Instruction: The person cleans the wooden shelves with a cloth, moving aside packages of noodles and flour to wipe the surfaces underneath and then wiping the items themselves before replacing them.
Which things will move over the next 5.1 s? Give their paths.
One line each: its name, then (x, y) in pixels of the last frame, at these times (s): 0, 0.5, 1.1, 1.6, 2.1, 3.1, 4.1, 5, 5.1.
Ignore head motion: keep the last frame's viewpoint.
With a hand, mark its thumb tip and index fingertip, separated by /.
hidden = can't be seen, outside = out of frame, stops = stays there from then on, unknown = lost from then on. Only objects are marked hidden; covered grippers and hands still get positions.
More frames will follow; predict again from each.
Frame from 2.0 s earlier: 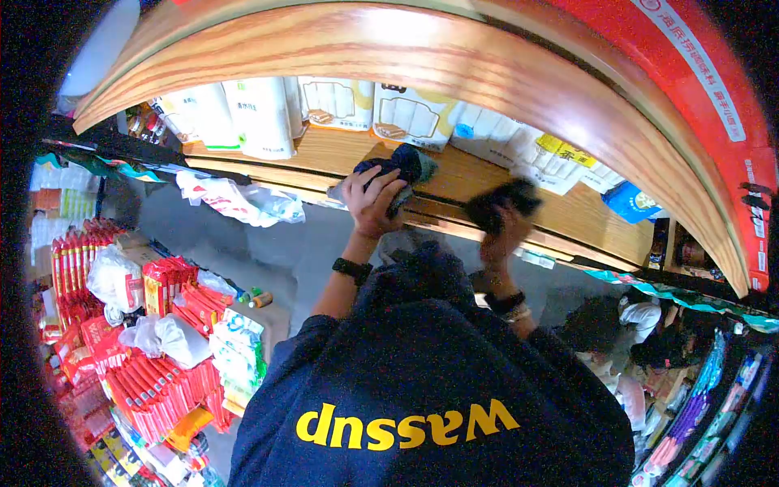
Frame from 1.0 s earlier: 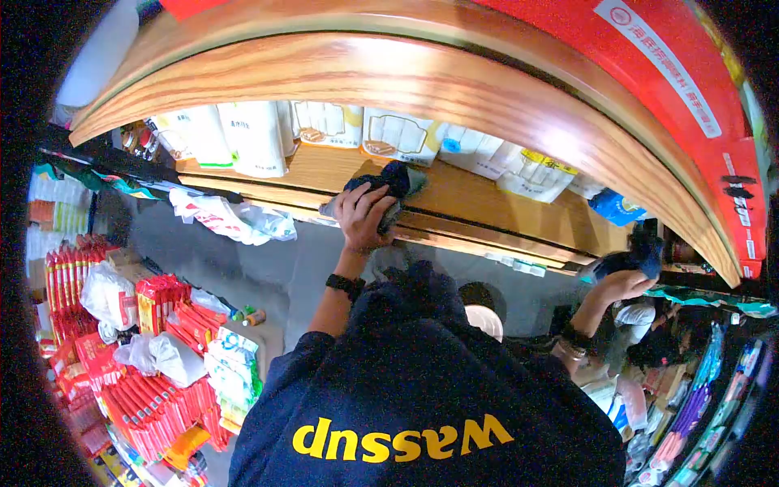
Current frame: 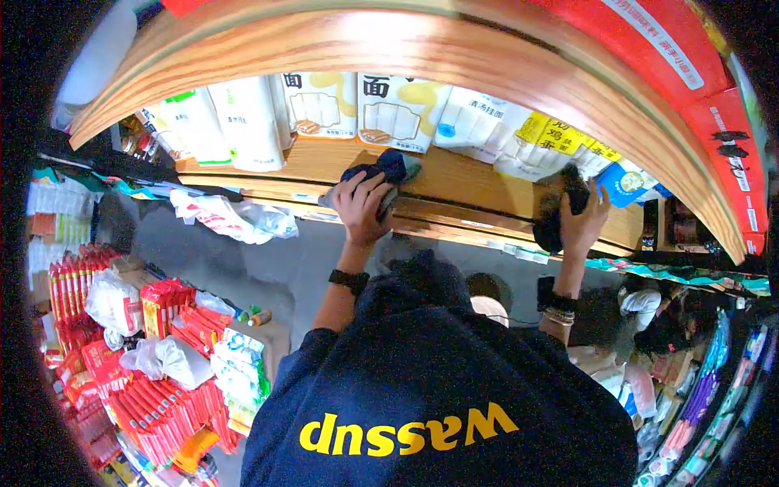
navy cloth with pale teal patch: (380, 175) (378, 176) (445, 199) (464, 204) (464, 205) (447, 205) (465, 207) stops
dark cloth with frayed gray end: (562, 207) (573, 213) (591, 221) (585, 217) (561, 215) (461, 146) (476, 124) (465, 126) (459, 145)
left hand: (391, 201)/(387, 186) (378, 201)/(381, 184) (452, 228)/(461, 213) (462, 234)/(473, 222) (465, 231)/(473, 219) (463, 232)/(474, 221) (469, 230)/(475, 220) (462, 235)/(473, 220) (462, 235)/(473, 220)
right hand: (568, 195)/(592, 179) (576, 202)/(581, 198) (596, 209)/(603, 207) (586, 207)/(599, 206) (561, 206)/(572, 198) (444, 152)/(444, 122) (467, 131)/(466, 97) (456, 130)/(455, 95) (452, 161)/(447, 131)

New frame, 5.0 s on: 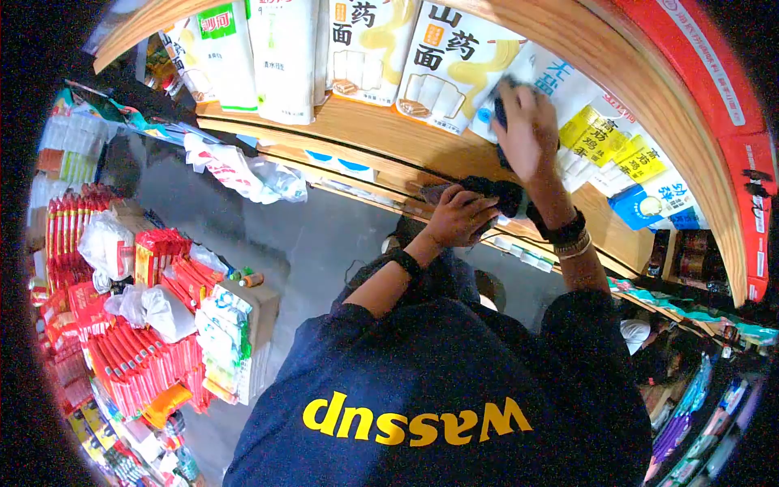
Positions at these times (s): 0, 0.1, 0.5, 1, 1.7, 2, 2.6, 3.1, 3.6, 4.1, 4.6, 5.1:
navy cloth with pale teal patch: (487, 196) (483, 195) (491, 196) (485, 118) (437, 130) (348, 161) outside outside outside outside outside outside
dark cloth with frayed gray end: (509, 116) (497, 134) (582, 137) (546, 154) (536, 157) (537, 157) (531, 223) outside (623, 42) outside (720, 187) (736, 290)
left hand: (481, 225)/(496, 211) (481, 224)/(496, 211) (486, 223)/(495, 212) (480, 147)/(492, 126) (440, 150)/(446, 133) (338, 207)/(334, 175) outside (194, 7)/outside (175, 14)/outside (179, 16)/outside (183, 23)/outside (177, 25)/outside
right hand: (499, 118)/(505, 83) (487, 148)/(488, 118) (587, 122)/(595, 107) (554, 138)/(575, 119) (529, 159)/(561, 131) (532, 164)/(563, 140) (528, 222)/(535, 209) outside (610, 129)/(648, 52) outside (710, 217)/(734, 185) (745, 295)/(752, 294)

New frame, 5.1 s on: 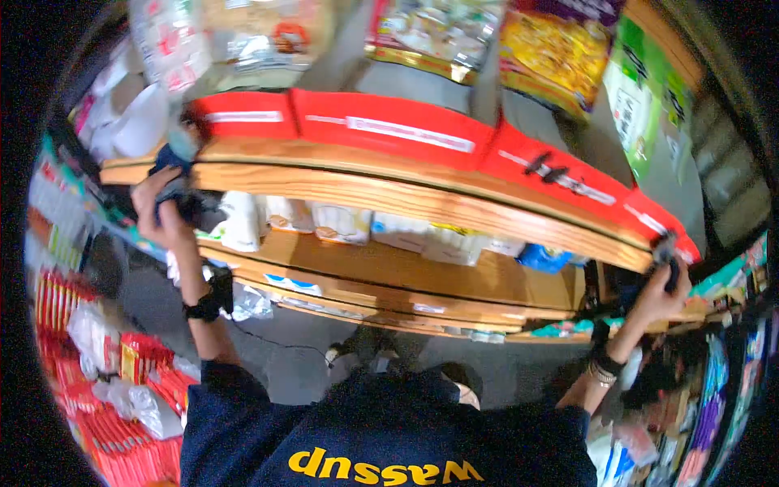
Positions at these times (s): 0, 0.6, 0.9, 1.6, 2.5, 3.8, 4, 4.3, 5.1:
navy cloth with pale teal patch: (180, 177) (311, 168) (215, 169) (247, 165) (151, 153) (142, 173) (144, 172) (143, 173) (108, 185)
dark cloth with frayed gray end: (657, 265) (650, 251) (640, 253) (332, 218) (168, 219) (405, 222) (397, 227) (157, 207) (151, 169)
left hand: (169, 197)/(172, 169) (301, 218)/(302, 193) (197, 174)/(200, 158) (227, 188)/(233, 170) (149, 172)/(152, 163) (145, 208)/(136, 179) (144, 208)/(139, 180) (145, 206)/(139, 180) (101, 186)/(97, 171)
right hand: (670, 263)/(679, 256) (663, 253)/(675, 248) (653, 248)/(667, 243) (326, 246)/(302, 199) (171, 187)/(159, 158) (436, 204)/(459, 190) (422, 181)/(455, 184) (154, 152)/(158, 107) (149, 130)/(145, 100)

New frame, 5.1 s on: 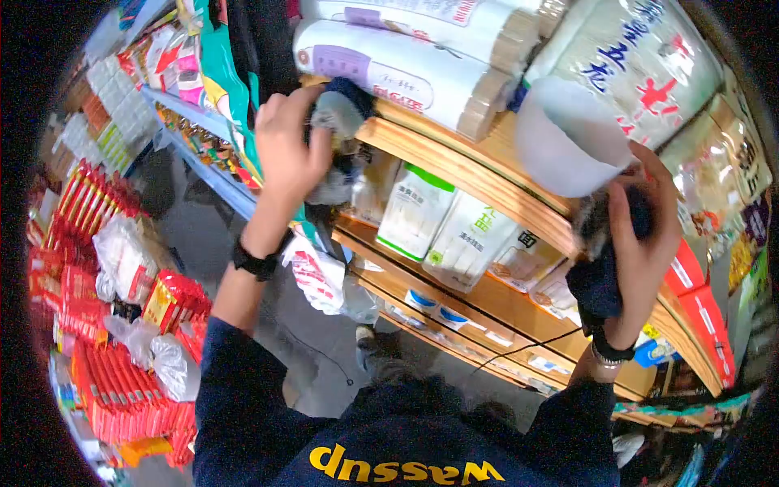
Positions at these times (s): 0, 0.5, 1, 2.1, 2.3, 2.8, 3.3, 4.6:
navy cloth with pale teal patch: (336, 131) (433, 151) (336, 122) (293, 277) (228, 303) (166, 281) (167, 182) (147, 95)
dark cloth with frayed gray end: (606, 250) (596, 247) (605, 259) (480, 315) (324, 253) (177, 212) (186, 160) (213, 110)
left hand: (317, 124)/(317, 90) (424, 192)/(425, 171) (323, 155)/(320, 140) (293, 259)/(296, 262) (244, 266)/(248, 269) (177, 260)/(179, 264) (168, 174)/(182, 156) (136, 96)/(145, 94)
right hand: (616, 187)/(638, 149) (612, 184)/(642, 146) (633, 200)/(645, 195) (564, 324)/(552, 309) (316, 223)/(347, 226) (161, 209)/(172, 187) (185, 140)/(198, 141) (217, 87)/(223, 86)

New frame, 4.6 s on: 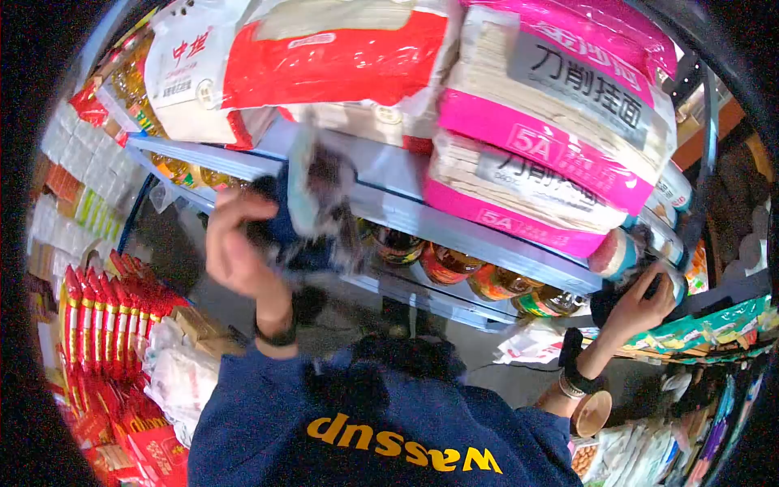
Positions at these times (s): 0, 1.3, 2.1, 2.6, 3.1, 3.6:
navy cloth with pale teal patch: (304, 209) (285, 145) (381, 188) (390, 188) (394, 193) (384, 199)
dark cloth with frayed gray end: (631, 290) (528, 266) (631, 211) (506, 179) (485, 218) (548, 266)
left hand: (240, 225)/(270, 201) (285, 164)/(293, 160) (395, 218)/(398, 222) (396, 211)/(395, 214) (391, 221)/(384, 205) (413, 228)/(384, 220)
right hand: (655, 265)/(662, 265) (528, 276)/(537, 257) (666, 201)/(676, 198) (498, 214)/(503, 172) (464, 242)/(480, 212) (523, 270)/(558, 259)

